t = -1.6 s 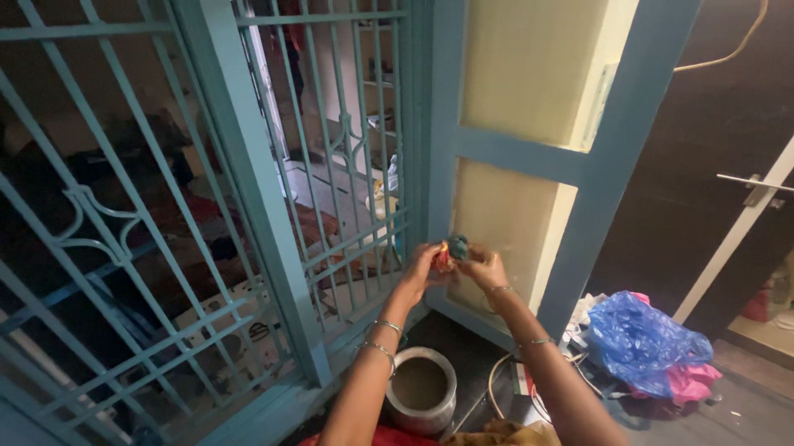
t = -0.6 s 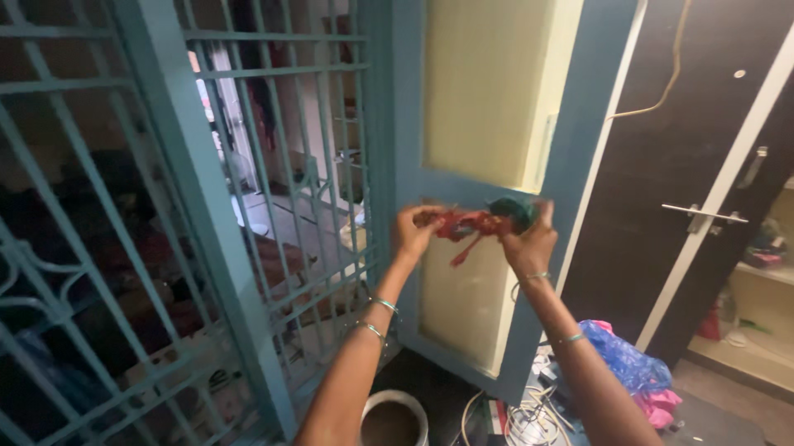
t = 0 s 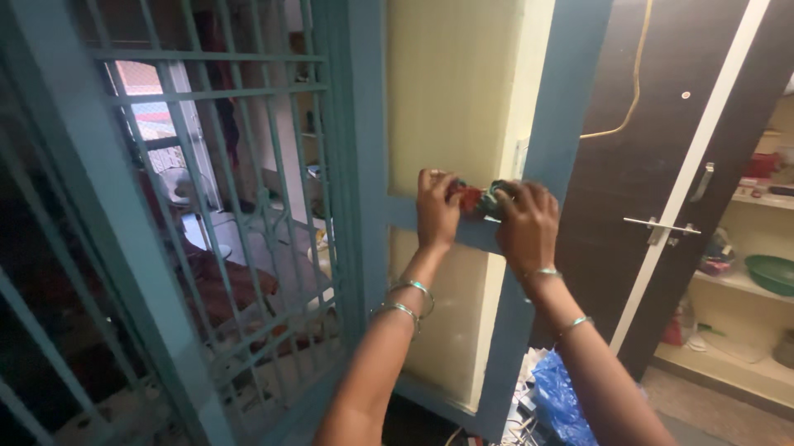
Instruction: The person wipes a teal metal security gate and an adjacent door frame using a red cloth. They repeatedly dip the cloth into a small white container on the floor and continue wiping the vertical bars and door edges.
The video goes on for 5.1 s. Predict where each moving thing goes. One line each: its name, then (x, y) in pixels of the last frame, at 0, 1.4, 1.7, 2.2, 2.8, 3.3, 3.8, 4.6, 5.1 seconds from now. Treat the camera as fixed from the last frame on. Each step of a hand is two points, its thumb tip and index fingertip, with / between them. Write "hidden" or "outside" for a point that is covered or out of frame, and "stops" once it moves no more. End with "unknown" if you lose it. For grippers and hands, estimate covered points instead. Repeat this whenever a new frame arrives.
red and green cloth: (478, 201) (422, 237) (464, 259) (539, 227) (533, 240) (530, 251) (464, 282) (281, 310) (322, 180)
blue-framed glass window shutter: (453, 221) (453, 221) (453, 221) (453, 221) (447, 223) (442, 237) (407, 239) (340, 250) (341, 260)
left hand: (459, 192)/(459, 176) (411, 251)/(419, 234) (458, 268)/(462, 248) (512, 226)/(525, 191) (513, 230)/(510, 219) (558, 270)/(516, 216) (502, 300)/(440, 237) (307, 327)/(250, 279) (322, 219)/(323, 189)
right hand: (508, 211)/(498, 189) (430, 243)/(421, 227) (480, 263)/(470, 244) (552, 218)/(546, 205) (557, 218)/(553, 201) (535, 261)/(535, 242) (470, 302)/(469, 278) (305, 336)/(289, 312) (332, 198)/(326, 172)

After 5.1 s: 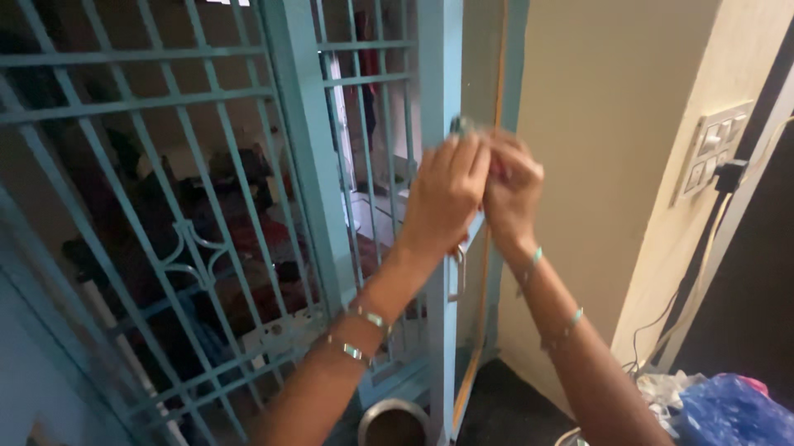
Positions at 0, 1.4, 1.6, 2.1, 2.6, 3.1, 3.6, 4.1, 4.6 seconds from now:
red and green cloth: (474, 142) (462, 265) (458, 268) (447, 331) (432, 342) (425, 417) outside hidden hidden
round white-rimmed water pot: (395, 427) (395, 427) (395, 427) (395, 427) (395, 427) (395, 427) (395, 427) outside outside
left hand: (471, 175)/(476, 148) (449, 303)/(462, 270) (446, 301)/(457, 270) (427, 350)/(439, 332) (411, 349)/(416, 324) (414, 413)/(416, 398) outside outside outside
right hand: (479, 161)/(477, 137) (468, 264)/(463, 252) (471, 271)/(465, 250) (464, 331)/(460, 315) (441, 354)/(445, 352) (442, 409)/(441, 400) (403, 444)/outside outside outside

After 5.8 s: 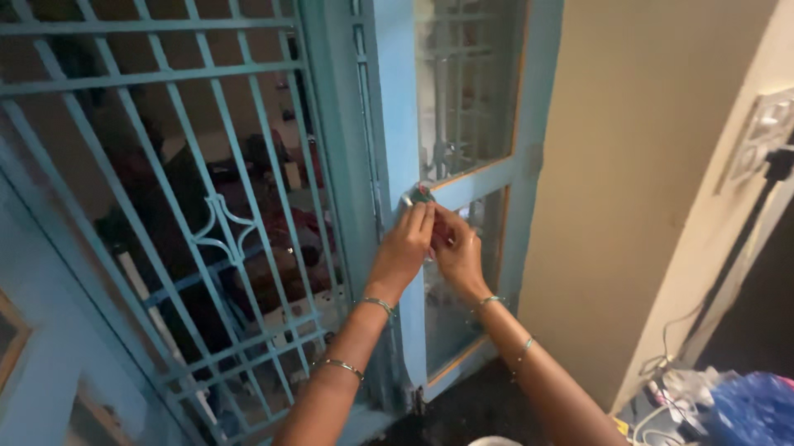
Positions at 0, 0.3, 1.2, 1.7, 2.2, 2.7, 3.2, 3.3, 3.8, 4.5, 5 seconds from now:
red and green cloth: (428, 211) (419, 182) (426, 105) (421, 170) (455, 161) (496, 150) (486, 157) (473, 156) (417, 182) (402, 61) (398, 205)
blue-framed glass window shutter: (469, 186) (465, 179) (454, 183) (461, 176) (454, 182) (449, 184) (449, 184) (449, 184) (445, 175) (437, 185) (445, 184)
left hand: (423, 235)/(429, 205) (413, 201)/(422, 179) (417, 122)/(422, 103) (424, 198)/(425, 175) (451, 182)/(455, 173) (493, 173)/(496, 157) (487, 174)/(487, 153) (480, 179)/(479, 159) (406, 208)/(406, 185) (384, 81)/(394, 46) (381, 205)/(385, 183)
right hand: (436, 233)/(434, 204) (433, 193)/(427, 171) (429, 133)/(430, 106) (431, 196)/(424, 171) (455, 177)/(447, 157) (491, 156)/(487, 144) (482, 170)/(484, 153) (473, 175)/(475, 158) (419, 194)/(415, 176) (412, 66)/(397, 44) (410, 194)/(393, 174)

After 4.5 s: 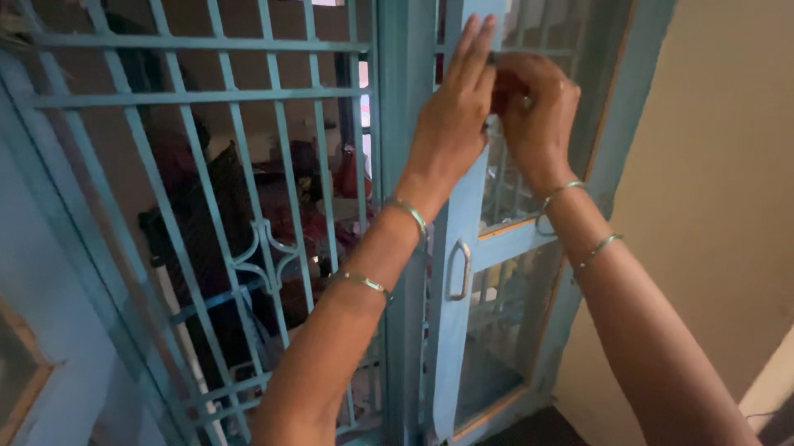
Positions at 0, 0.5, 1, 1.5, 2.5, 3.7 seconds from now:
red and green cloth: (499, 87) (467, 258) (469, 314) (472, 269) (467, 271) (474, 265)
left hand: (471, 109)/(492, 68) (446, 254)/(454, 230) (451, 327)/(454, 307) (458, 286)/(451, 265) (460, 289)/(453, 268) (460, 299)/(473, 264)
right hand: (510, 94)/(497, 66) (482, 246)/(466, 221) (481, 313)/(472, 291) (485, 270)/(487, 242) (488, 264)/(473, 252) (478, 292)/(485, 271)

